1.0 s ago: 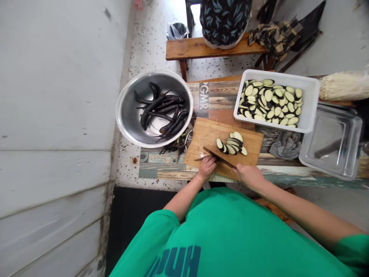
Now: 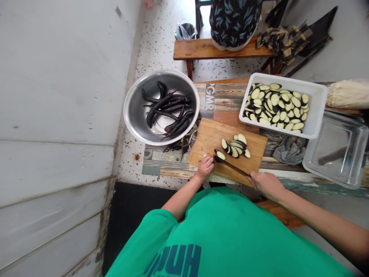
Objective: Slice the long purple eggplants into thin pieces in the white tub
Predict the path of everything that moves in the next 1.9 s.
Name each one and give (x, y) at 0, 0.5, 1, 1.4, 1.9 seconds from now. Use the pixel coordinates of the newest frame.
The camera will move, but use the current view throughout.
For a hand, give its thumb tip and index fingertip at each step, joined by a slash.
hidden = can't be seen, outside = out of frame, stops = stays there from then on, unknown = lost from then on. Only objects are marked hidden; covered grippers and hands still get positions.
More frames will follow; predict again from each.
black cleaver: (238, 170) (223, 151) (239, 162) (266, 163) (250, 160)
left hand: (214, 165)/(216, 165) (213, 165)/(215, 163) (202, 158)/(204, 153) (223, 153)/(215, 139) (249, 155)/(244, 141)
right hand: (248, 177)/(253, 179) (231, 163)/(236, 164) (249, 176)/(253, 179) (267, 170)/(269, 180) (246, 168)/(249, 176)

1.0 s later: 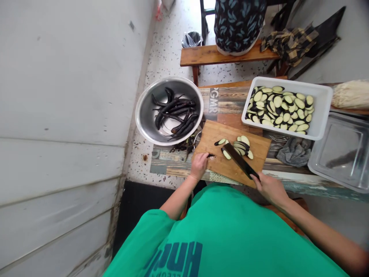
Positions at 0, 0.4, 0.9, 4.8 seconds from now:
black cleaver: (242, 163) (269, 164) (252, 161) hidden
left hand: (206, 159)/(208, 154) (226, 154)/(219, 140) (252, 156)/(246, 142) (103, 103)/(88, 94)
right hand: (251, 177)/(255, 180) (270, 171)/(272, 182) (249, 168)/(252, 177) unknown

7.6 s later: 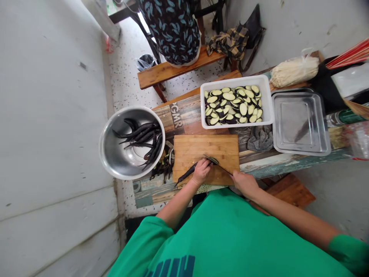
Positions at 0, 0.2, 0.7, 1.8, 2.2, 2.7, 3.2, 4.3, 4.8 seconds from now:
black cleaver: (222, 168) (221, 160) (222, 167) (213, 159) (220, 169) (218, 171) (199, 159) (206, 160) (200, 164)
long purple eggplant: (194, 168) (194, 169) (193, 168) (190, 171) (189, 171) stops
left hand: (212, 166)/(212, 168) (211, 166)/(212, 166) (211, 166)/(211, 168) (206, 167)/(207, 168) (205, 169)/(208, 168) (203, 169)/(205, 168) stops
right hand: (232, 177)/(236, 178) (229, 172)/(233, 175) (231, 177)/(235, 179) (222, 169)/(227, 170) (229, 176)/(233, 178) (228, 177)/(232, 177) (211, 166)/(216, 167) (215, 168)/(220, 168) (212, 170)/(218, 170)

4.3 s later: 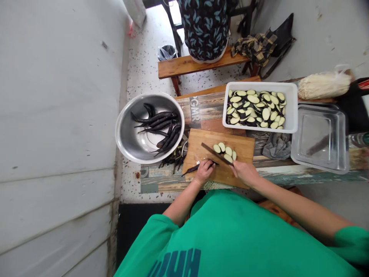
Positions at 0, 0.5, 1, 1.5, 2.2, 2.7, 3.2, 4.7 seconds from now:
black cleaver: (220, 157) (213, 161) (225, 163) (216, 160) (221, 163) (220, 164) (228, 168) (217, 156)
left hand: (213, 168)/(215, 166) (213, 168)/(215, 167) (213, 166)/(214, 165) (213, 167)/(216, 165) (212, 168)/(214, 167) (209, 170)/(212, 169) (207, 170)/(210, 169) (201, 171)/(203, 167)
right hand: (229, 167)/(233, 168) (226, 169)/(230, 169) (237, 171)/(242, 172) (228, 168)/(233, 169) (232, 171)/(237, 172) (231, 172)/(236, 171) (240, 174)/(246, 175) (224, 166)/(229, 167)

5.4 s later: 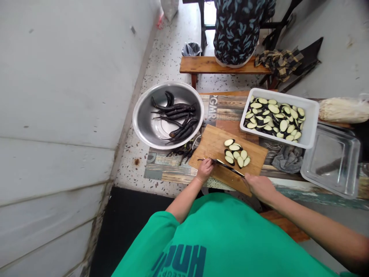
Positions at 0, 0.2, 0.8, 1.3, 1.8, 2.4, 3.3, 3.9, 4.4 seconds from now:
black cleaver: (233, 170) (229, 167) (239, 159) (244, 170) (275, 181) (242, 166) (287, 170) (332, 174) (293, 176)
long purple eggplant: (208, 161) (206, 160) (196, 153) hidden hidden hidden hidden hidden hidden
pile of eggplant slices: (236, 153) (236, 153) (236, 153) (234, 153) (236, 154) (236, 151) (265, 117) hidden hidden
left hand: (213, 166)/(215, 165) (213, 166)/(216, 164) (197, 157)/(198, 154) (242, 168)/(244, 164) (231, 156)/(227, 142) (246, 163)/(241, 147) (281, 122)/(278, 109) (274, 128)/(273, 122) (277, 112)/(279, 112)
right hand: (244, 179)/(248, 181) (238, 175)/(243, 177) (248, 171)/(251, 173) (257, 173)/(252, 169) (273, 189)/(273, 198) (236, 174)/(238, 183) unknown

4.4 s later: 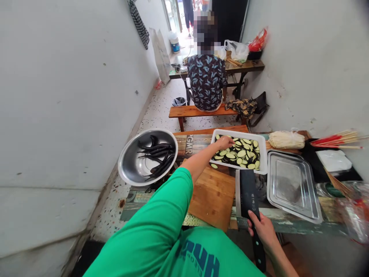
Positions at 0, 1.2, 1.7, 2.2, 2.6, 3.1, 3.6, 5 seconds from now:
black cleaver: (248, 202) (203, 210) (210, 210) (230, 216) (229, 219) (233, 221) (221, 203) (220, 187)
long purple eggplant: hidden (157, 160) (140, 157) (185, 186) (192, 188) (192, 192) (185, 188) hidden
left hand: (232, 146)/(235, 145) (164, 157)/(163, 154) (147, 151)/(152, 145) (196, 190)/(204, 181) (210, 200)/(212, 197) (211, 197)/(213, 199) (188, 192)/(190, 182) (236, 144)/(237, 150)
right hand: (248, 210)/(252, 221) (205, 220)/(212, 234) (211, 219)/(217, 228) (229, 228)/(234, 236) (231, 230)/(237, 241) (235, 231)/(238, 238) (220, 208)/(221, 214) (239, 143)/(231, 148)

